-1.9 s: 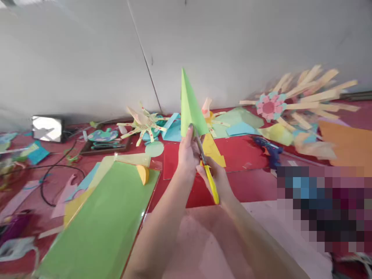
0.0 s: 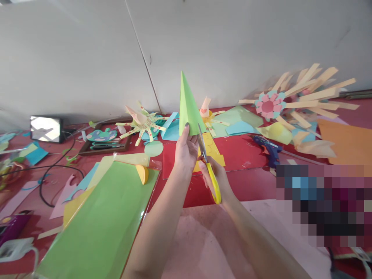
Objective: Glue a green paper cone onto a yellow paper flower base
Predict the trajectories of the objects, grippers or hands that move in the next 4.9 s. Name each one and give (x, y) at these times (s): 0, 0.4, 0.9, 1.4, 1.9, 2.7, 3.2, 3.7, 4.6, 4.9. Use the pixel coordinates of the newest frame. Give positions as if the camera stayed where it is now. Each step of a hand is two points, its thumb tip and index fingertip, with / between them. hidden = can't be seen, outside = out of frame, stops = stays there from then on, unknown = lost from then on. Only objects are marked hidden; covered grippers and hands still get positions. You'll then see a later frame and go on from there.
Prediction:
left hand: (188, 124)/(191, 124) (188, 125)/(191, 125) (188, 124)/(191, 125) (193, 125)/(199, 126) (191, 125)/(197, 125) (186, 123)/(190, 123) (189, 127)/(195, 124) stops

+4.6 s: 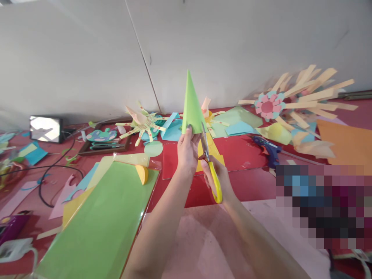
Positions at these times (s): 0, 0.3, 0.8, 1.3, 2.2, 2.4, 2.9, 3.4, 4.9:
green paper cone: (192, 109) (193, 109) (194, 111) (192, 107) (191, 108) (192, 109) (193, 109) (194, 110) (185, 106)
left hand: (190, 125)/(194, 125) (190, 125)/(194, 125) (191, 125)/(196, 125) (189, 124)/(195, 123) (188, 126)/(193, 123) (189, 126)/(195, 124) (191, 126)/(196, 124) (192, 126)/(197, 123) (182, 124)/(185, 119)

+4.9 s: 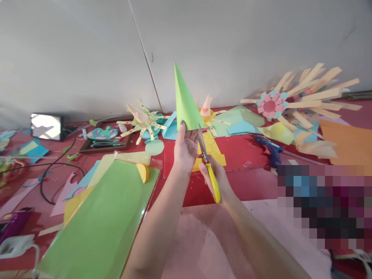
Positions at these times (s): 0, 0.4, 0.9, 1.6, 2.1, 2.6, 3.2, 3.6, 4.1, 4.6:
green paper cone: (185, 105) (194, 107) (195, 108) (195, 108) (180, 103) (212, 105) (196, 144) (196, 147) (202, 149) (212, 147)
scissors with yellow and red handles: (208, 167) (211, 166) (211, 166) (211, 166) (205, 167) (218, 163) (233, 155) (239, 157) (242, 160) (242, 160)
left hand: (183, 123)/(186, 117) (190, 126)/(194, 119) (190, 126)/(197, 121) (190, 126)/(196, 122) (174, 120)/(179, 116) (219, 133)/(220, 141) (199, 161)/(204, 159) (198, 160)/(202, 161) (198, 160)/(201, 160) (205, 160)/(208, 163)
right hand: (197, 163)/(197, 158) (200, 159)/(198, 157) (200, 159)/(198, 158) (200, 159)/(198, 159) (193, 164)/(194, 163) (209, 152)/(207, 159) (225, 154)/(229, 147) (239, 156)/(240, 149) (208, 153)/(202, 153) (210, 150)/(209, 141)

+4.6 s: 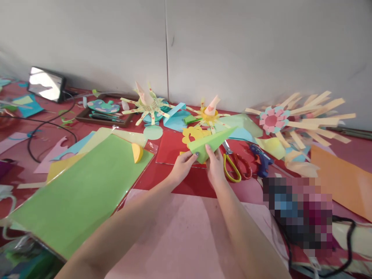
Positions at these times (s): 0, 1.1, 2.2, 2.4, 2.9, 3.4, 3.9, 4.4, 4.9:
left hand: (200, 154)/(202, 157) (195, 158)/(196, 166) (200, 156)/(200, 163) (200, 156)/(201, 160) (201, 157)/(199, 159) (202, 156)/(199, 158) (201, 155)/(197, 160) (199, 153)/(198, 152) (198, 151)/(199, 152)
right hand: (207, 145)/(207, 138) (200, 150)/(210, 142) (202, 149)/(209, 141) (203, 148)/(211, 141) (203, 148)/(208, 142) (200, 150)/(205, 145) (200, 150)/(204, 144) stops

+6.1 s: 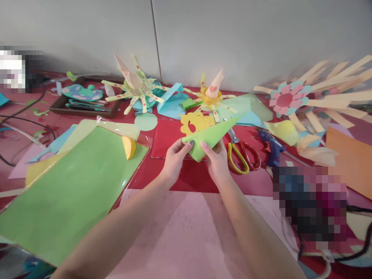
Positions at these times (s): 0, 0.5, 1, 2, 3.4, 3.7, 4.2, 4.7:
left hand: (192, 141)/(194, 146) (190, 139)/(193, 143) (185, 136)/(191, 143) (196, 142)/(192, 151) (194, 140)/(188, 153) (191, 141)/(186, 151) (194, 143)/(196, 143) (198, 144)/(194, 150)
right hand: (201, 142)/(208, 128) (201, 143)/(209, 125) (206, 140)/(215, 124) (204, 141)/(219, 123) (201, 142)/(215, 124) stops

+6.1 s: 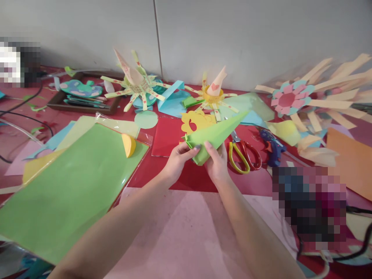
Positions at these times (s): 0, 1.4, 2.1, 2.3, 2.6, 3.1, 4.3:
left hand: (202, 147)/(201, 150) (195, 141)/(194, 149) (194, 140)/(194, 147) (198, 142)/(197, 148) (199, 141)/(195, 148) (198, 142)/(193, 149) (192, 138)/(189, 147)
right hand: (205, 143)/(209, 131) (212, 138)/(219, 124) (210, 138)/(216, 126) (209, 138)/(215, 127) (206, 140)/(215, 127) (205, 141)/(216, 127) (210, 139)/(211, 126)

